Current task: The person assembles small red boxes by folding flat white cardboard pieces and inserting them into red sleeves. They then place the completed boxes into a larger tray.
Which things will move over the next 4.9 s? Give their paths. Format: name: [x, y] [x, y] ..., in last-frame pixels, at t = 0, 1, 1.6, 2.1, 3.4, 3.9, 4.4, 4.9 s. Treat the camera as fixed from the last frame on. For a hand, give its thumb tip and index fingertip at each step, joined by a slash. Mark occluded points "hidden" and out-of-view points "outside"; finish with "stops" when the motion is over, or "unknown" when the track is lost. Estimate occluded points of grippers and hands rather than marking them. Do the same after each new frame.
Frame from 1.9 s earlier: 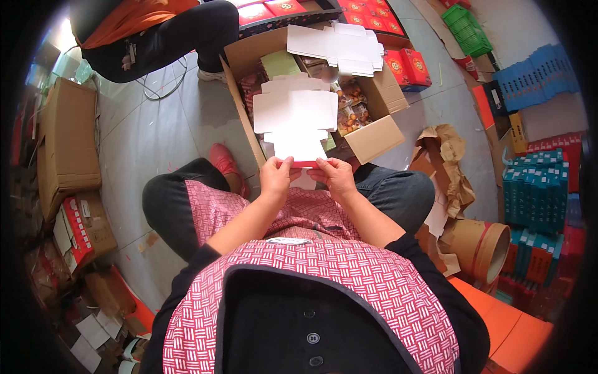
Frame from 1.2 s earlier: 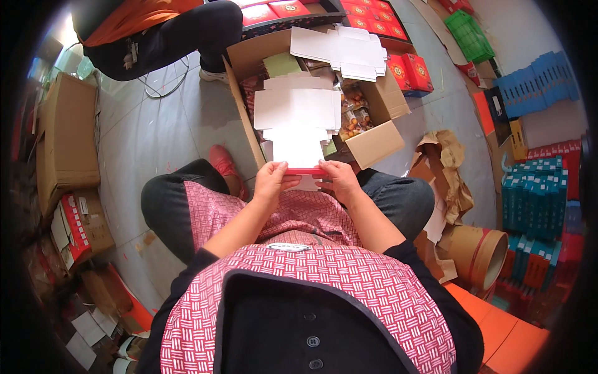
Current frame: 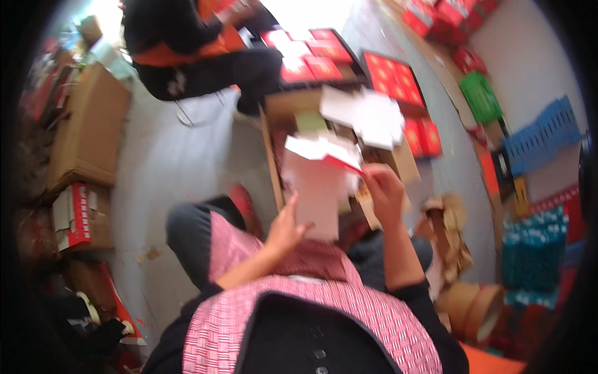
red folding gift box with white interior: [318, 182] [369, 275] [363, 270] [357, 269] stops
left hand: [311, 225]/[292, 189] [361, 269]/[364, 260] [357, 258]/[356, 248] [356, 257]/[356, 253] [357, 249]/[360, 250] stops
right hand: [366, 176]/[367, 176] [393, 247]/[378, 247] [385, 252]/[370, 238] [376, 253]/[367, 237] [377, 262]/[369, 245] [380, 266]/[368, 249] [381, 267]/[367, 255] [379, 272]/[366, 258]

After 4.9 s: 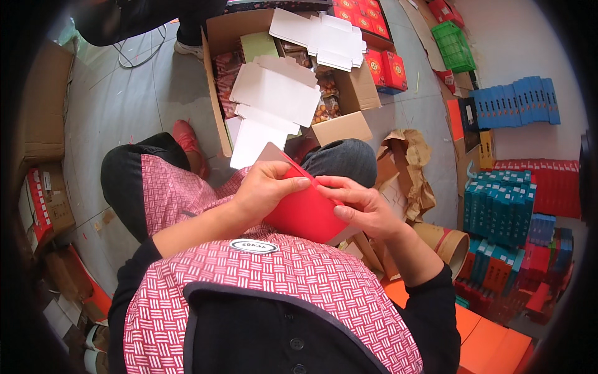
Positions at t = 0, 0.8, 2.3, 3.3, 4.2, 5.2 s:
red folding gift box with white interior: [305, 204] [323, 172] [327, 203] [326, 205] [330, 210] [325, 212]
left hand: [305, 178]/[308, 181] [315, 152]/[301, 112] [317, 166]/[321, 151] [315, 164]/[323, 157] [338, 184]/[342, 175] [354, 191]/[357, 190]
right hand: [336, 208]/[319, 190] [351, 191]/[364, 165] [345, 173]/[337, 159] [348, 173]/[339, 162] [365, 198]/[367, 194] [368, 196]/[367, 190]

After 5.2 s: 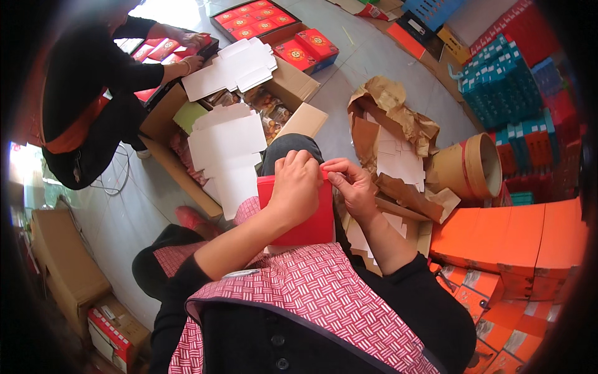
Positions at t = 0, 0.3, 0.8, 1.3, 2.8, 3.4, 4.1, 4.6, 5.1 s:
red folding gift box with white interior: [301, 213] [299, 213] [243, 208] [180, 155] [211, 151] [298, 226] [293, 229] stops
clear-wrapped snack packet: hidden hidden hidden [278, 118] [234, 130] hidden hidden hidden hidden
left hand: [315, 180]/[316, 178] [317, 181]/[315, 177] [219, 204]/[212, 168] [150, 155]/[152, 149] [184, 178]/[190, 161] [263, 212]/[271, 198] [261, 211]/[264, 205] [263, 210]/[265, 204] [268, 211]/[269, 201]
right hand: [331, 176]/[326, 171] [325, 186]/[325, 177] [248, 157]/[240, 141] [278, 131]/[283, 128] [274, 138]/[268, 101] [328, 206]/[323, 188] [322, 185]/[321, 180] [292, 204]/[280, 193] [293, 201]/[280, 192]

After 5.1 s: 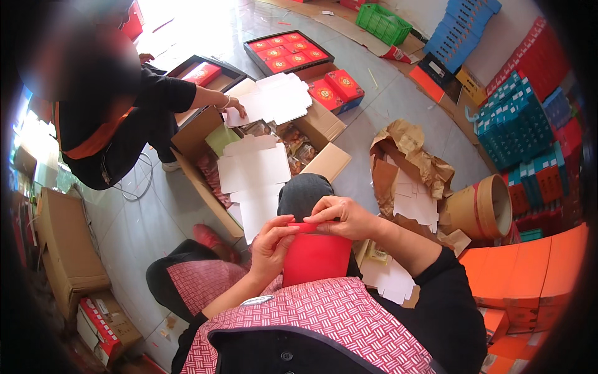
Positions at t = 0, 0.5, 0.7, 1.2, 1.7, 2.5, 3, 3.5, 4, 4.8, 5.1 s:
red folding gift box with white interior: [316, 255] [317, 255] [317, 256] [318, 254] [319, 257] [321, 255] [324, 258] [318, 260] [316, 264] [288, 245] [266, 228]
left hand: [294, 238]/[296, 228] [305, 241]/[299, 236] [304, 239]/[298, 235] [302, 237]/[295, 235] [309, 242]/[299, 237] [309, 242]/[300, 239] [310, 242]/[302, 238] [303, 246]/[296, 225] [285, 238]/[298, 238] [258, 211]/[269, 211] [216, 224]/[242, 207]
right hand: [318, 230]/[307, 222] [317, 229]/[308, 223] [315, 234]/[306, 229] [334, 231]/[331, 225] [332, 234]/[330, 228] [346, 239]/[337, 227] [346, 233]/[345, 229] [351, 239]/[347, 238] [350, 237]/[340, 238] [312, 237]/[300, 215] [280, 230]/[279, 214]

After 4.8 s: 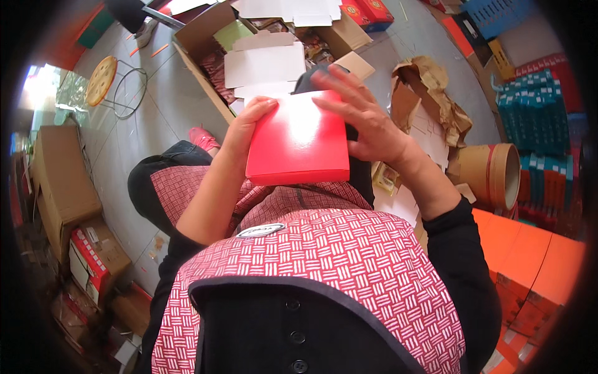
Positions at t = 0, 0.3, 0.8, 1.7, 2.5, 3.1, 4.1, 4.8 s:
red folding gift box with white interior: [299, 138] [264, 109] [257, 99] [192, 26] outside outside outside [153, 30]
red folding gift box with white interior: [192, 5] [192, 5] [192, 5] [192, 5] [192, 5] [192, 5] [192, 5] outside
left hand: [266, 97]/[279, 100] [214, 102]/[249, 85] [231, 103]/[238, 97] [177, 25]/[189, 26] [227, 23]/[228, 25] [188, 39]/[194, 35] [197, 42]/[204, 38] [143, 42]/[143, 45]
right hand: [331, 131]/[321, 96] [293, 114]/[293, 98] [277, 103]/[277, 99] [238, 26]/[236, 23] outside outside outside [186, 12]/[183, 8]

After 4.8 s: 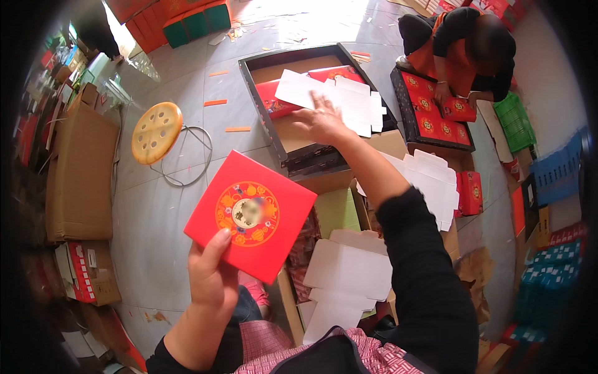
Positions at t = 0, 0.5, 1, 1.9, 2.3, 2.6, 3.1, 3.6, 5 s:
red folding gift box with white interior: [249, 215] [269, 219] [283, 132] [286, 102] [308, 123] [318, 118] [289, 118] [306, 134] [306, 134]
red folding gift box with white interior: [333, 101] [395, 76] [451, 243] [445, 250] [441, 255] [438, 256] [441, 259] [433, 282] outside
left hand: [228, 232]/[224, 209] [241, 234]/[238, 211] [266, 124]/[265, 119] [283, 109]/[279, 107] [315, 112]/[310, 127] [349, 121]/[347, 118] [331, 132]/[325, 118] [404, 263]/[406, 250] outside
right hand: [298, 131]/[296, 117] [396, 90]/[403, 84] [475, 278]/[479, 264] [469, 275]/[473, 260] [465, 276]/[468, 261] [465, 274]/[468, 259] [466, 279]/[470, 264] [493, 295]/[500, 280] [392, 361]/[398, 348]

